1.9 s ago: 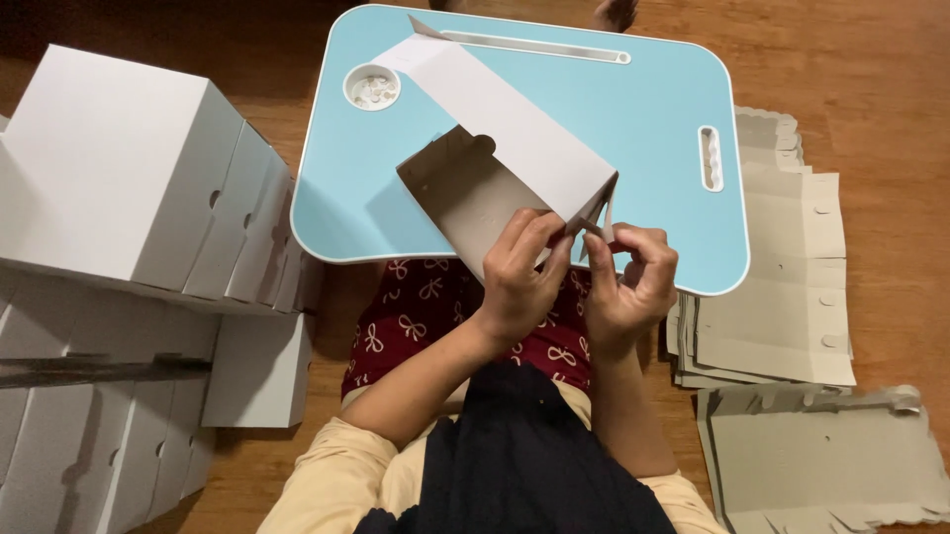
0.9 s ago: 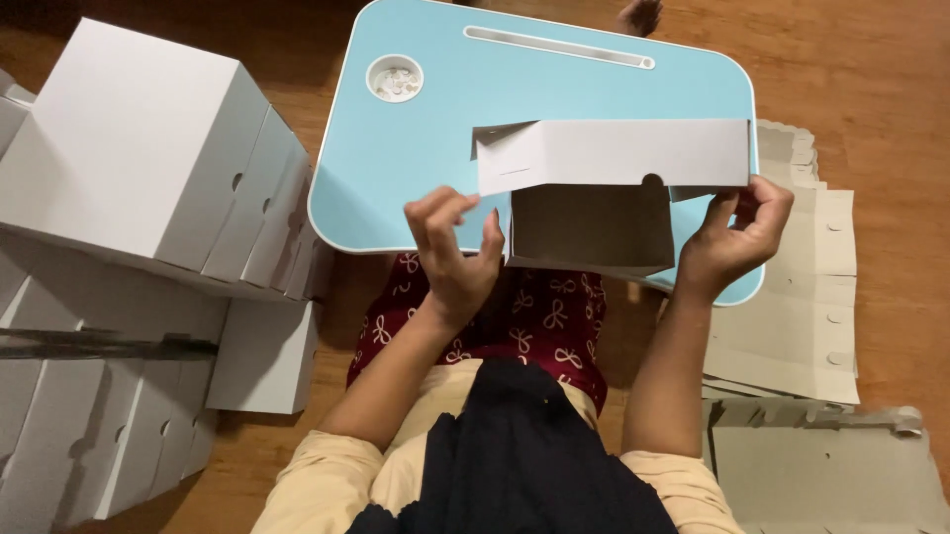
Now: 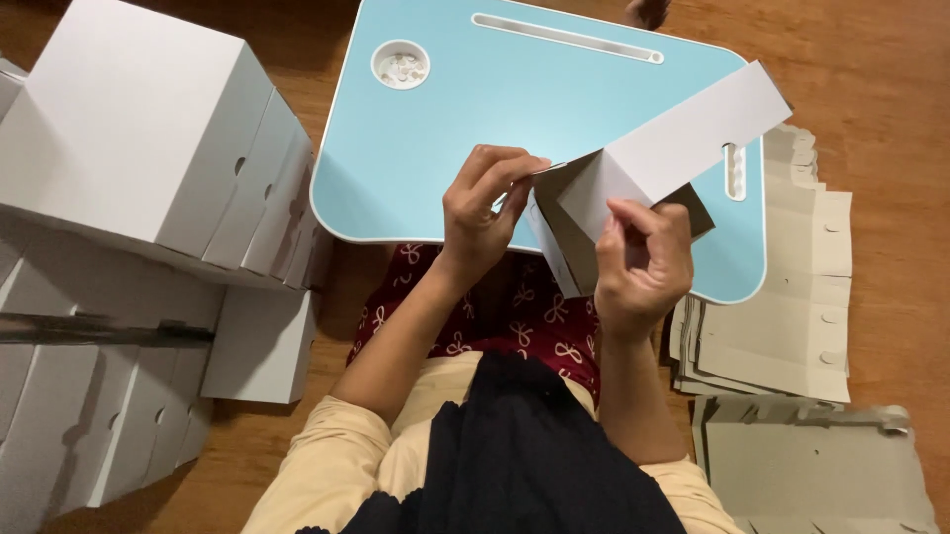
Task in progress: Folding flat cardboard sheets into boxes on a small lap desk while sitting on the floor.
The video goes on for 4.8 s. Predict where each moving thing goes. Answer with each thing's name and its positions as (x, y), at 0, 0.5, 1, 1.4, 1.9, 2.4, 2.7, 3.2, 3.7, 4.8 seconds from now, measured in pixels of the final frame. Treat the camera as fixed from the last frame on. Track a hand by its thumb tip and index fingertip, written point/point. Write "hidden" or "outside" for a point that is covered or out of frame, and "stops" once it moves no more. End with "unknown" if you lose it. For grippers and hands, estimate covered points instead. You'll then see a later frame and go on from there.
white cardboard box with hinged lid: (635, 185) (647, 188) (651, 189) (650, 193) (652, 192) (669, 193) (650, 197) (593, 177) (575, 156) (555, 204)
left hand: (535, 169)/(548, 164) (581, 206)/(587, 200) (590, 212)/(591, 207) (592, 212)/(590, 210) (594, 213)/(593, 204) (579, 214)/(578, 164) (557, 198)/(537, 121) (502, 145)/(510, 129) (478, 122)/(489, 95) (470, 211)/(457, 142)
right hand: (616, 215)/(613, 198) (612, 214)/(640, 222) (603, 215)/(619, 216) (609, 221)/(618, 201) (608, 217)/(617, 203) (591, 226)/(594, 195) (615, 242)/(614, 218) (636, 219)/(671, 168) (653, 143)/(633, 141) (654, 260)/(678, 203)

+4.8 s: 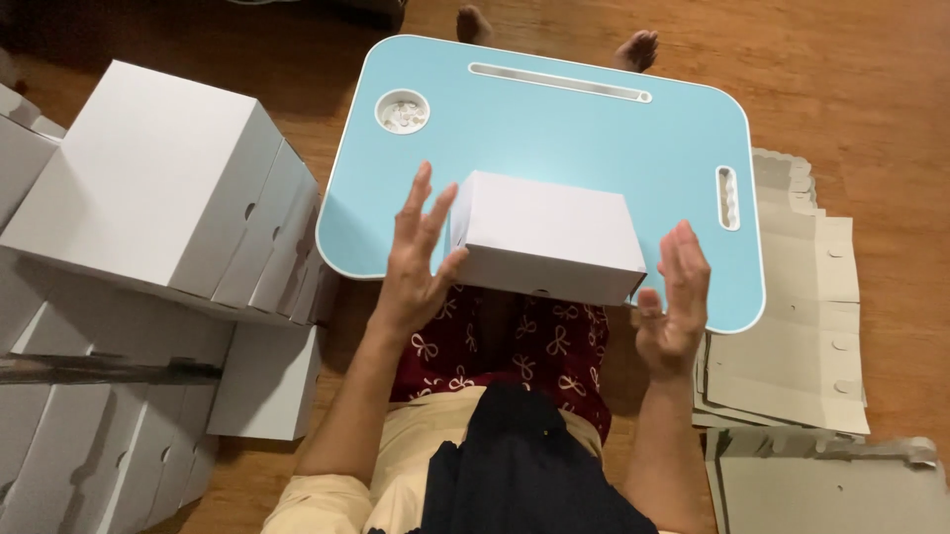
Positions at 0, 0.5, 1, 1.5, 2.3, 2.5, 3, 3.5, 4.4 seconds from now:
white cardboard box with hinged lid: (546, 237) (543, 233) (544, 227) (542, 221) (537, 220) (537, 222) (446, 269) (336, 381) (261, 387)
left hand: (465, 246)/(452, 183) (491, 272)/(498, 241) (489, 268)/(494, 237) (501, 254)/(506, 222) (476, 230)/(473, 177) (477, 232)/(458, 183) (400, 321)/(355, 282) (288, 408)/(301, 408) (209, 434)/(220, 455)
right hand: (646, 289)/(667, 234) (583, 295)/(591, 267) (578, 290)/(586, 262) (575, 273)/(580, 247) (595, 234)/(593, 203) (600, 236)/(608, 206) (512, 272)/(519, 236) (363, 360)/(354, 321) (329, 387)/(313, 368)

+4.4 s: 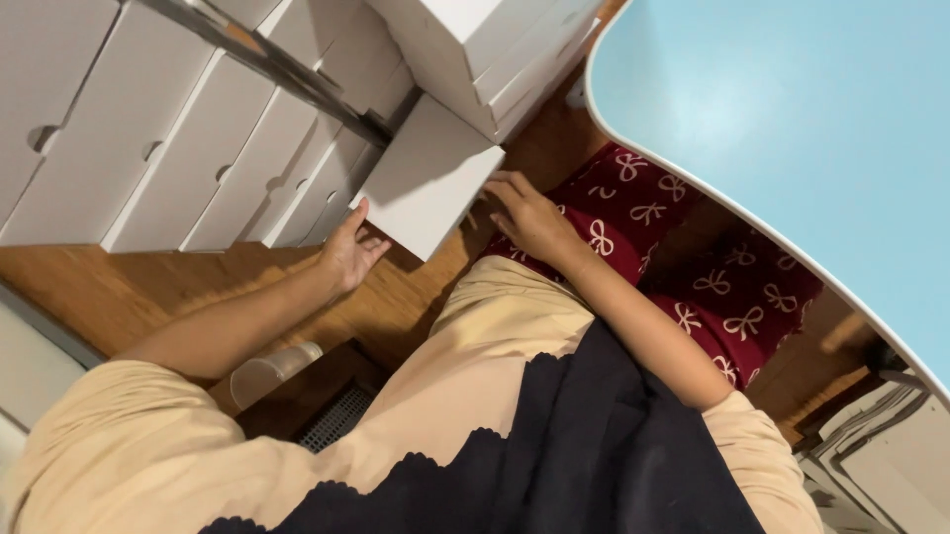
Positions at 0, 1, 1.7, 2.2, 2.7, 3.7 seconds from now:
white cardboard box with hinged lid: (427, 178) (642, 257) stops
left hand: (366, 196)/(362, 214) outside unknown
right hand: (491, 219)/(485, 191) (777, 208)/(775, 178) outside (884, 410)/(902, 435) (904, 418)/(910, 425) (930, 383)/(935, 393)

